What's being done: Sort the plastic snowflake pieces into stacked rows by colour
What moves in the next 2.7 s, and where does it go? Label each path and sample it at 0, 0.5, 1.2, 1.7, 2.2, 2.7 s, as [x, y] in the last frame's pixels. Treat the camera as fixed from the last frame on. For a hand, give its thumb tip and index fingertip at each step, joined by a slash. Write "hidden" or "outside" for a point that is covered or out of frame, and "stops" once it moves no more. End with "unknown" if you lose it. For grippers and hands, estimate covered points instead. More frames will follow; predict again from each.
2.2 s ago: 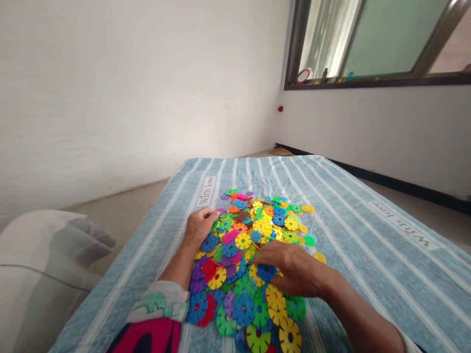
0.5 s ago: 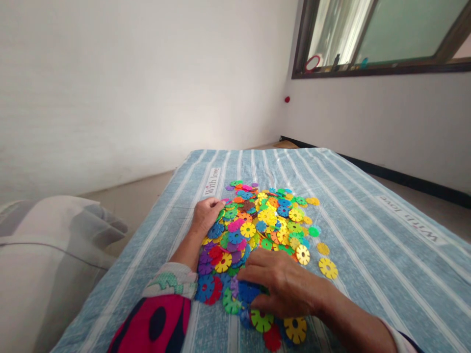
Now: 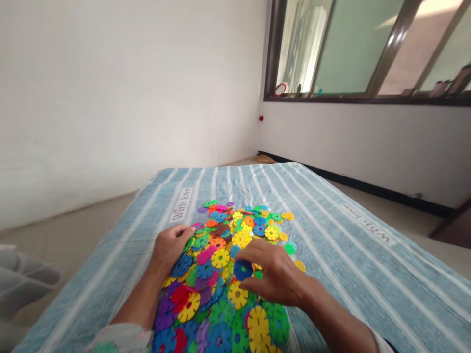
blue snowflake piece: [243, 270] [285, 201] [279, 186] stops
right hand: [245, 281]/[239, 265] [283, 207]/[283, 199] [277, 190]/[278, 185] [275, 188]/[278, 186] [277, 191]/[277, 187] [256, 220]/[256, 215]

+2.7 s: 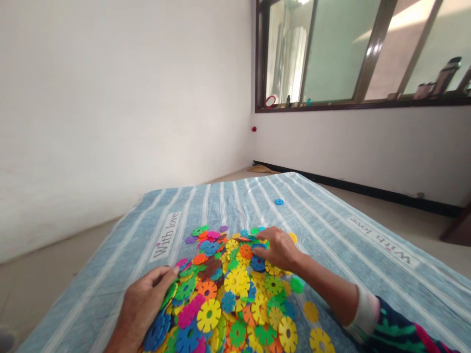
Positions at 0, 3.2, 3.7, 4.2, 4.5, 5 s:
blue snowflake piece: [260, 247] [280, 198] [283, 198] [284, 199] stops
right hand: [256, 250]/[256, 242] [280, 203]/[278, 198] [281, 201]/[281, 198] [281, 204]/[285, 197] [287, 216]/[288, 209] [294, 245]/[290, 244]

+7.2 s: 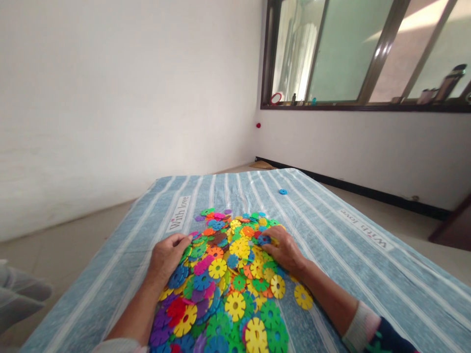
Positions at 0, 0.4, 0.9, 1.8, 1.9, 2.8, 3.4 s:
blue snowflake piece: [263, 239] [270, 234] [271, 232] [272, 238] [267, 249] stops
right hand: [265, 246]/[261, 238] [270, 239]/[271, 231] [276, 237]/[276, 230] [274, 245]/[272, 237] [272, 255]/[267, 248] [269, 259]/[262, 251] [269, 257]/[265, 253]

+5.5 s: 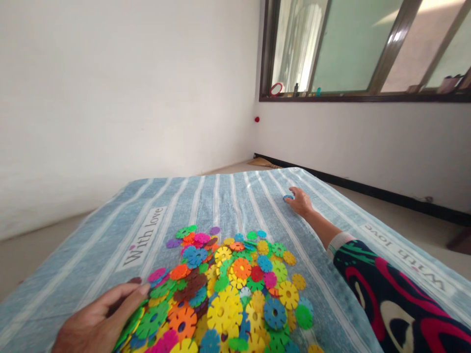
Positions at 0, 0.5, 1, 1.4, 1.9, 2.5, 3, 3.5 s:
right hand: [287, 199]/[287, 190] [294, 239]/[290, 234] [278, 311]/[271, 315] [277, 322]/[271, 333] [277, 324]/[274, 338] [277, 323]/[276, 336] [280, 321]/[272, 307] [276, 318]/[271, 296]

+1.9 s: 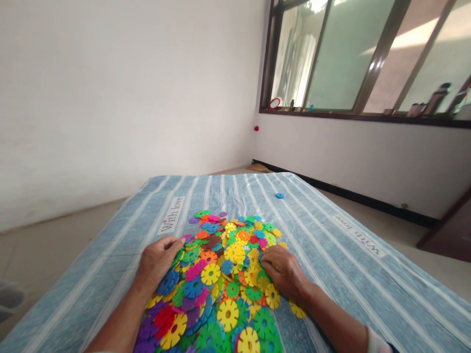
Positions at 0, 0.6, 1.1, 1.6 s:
right hand: [265, 262]/[262, 270] [265, 262]/[264, 268] [267, 263]/[262, 255] [265, 264]/[262, 253]

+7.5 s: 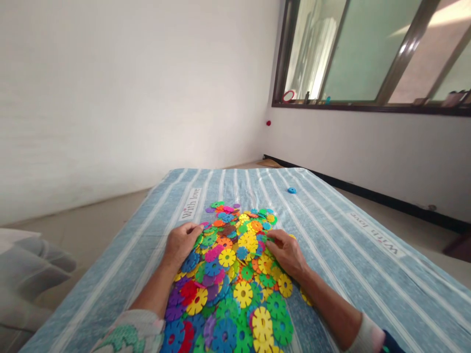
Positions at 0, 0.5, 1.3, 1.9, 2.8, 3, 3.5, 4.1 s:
yellow snowflake piece: [227, 257] [227, 257] [227, 257] [227, 257] [248, 247] [252, 245] [235, 234] [227, 232]
left hand: [203, 227]/[202, 234] [204, 226]/[202, 233] [204, 227]/[201, 235] [204, 228]/[201, 235] [240, 239]/[240, 236] [256, 254]/[259, 242] [231, 237]/[233, 240] [226, 235]/[229, 232]
right hand: [268, 242]/[264, 239] [279, 235]/[276, 239] [271, 253]/[269, 247] [276, 246]/[270, 243] [275, 246]/[270, 245] [275, 246]/[269, 244] [274, 246]/[269, 244] [283, 240]/[273, 237]

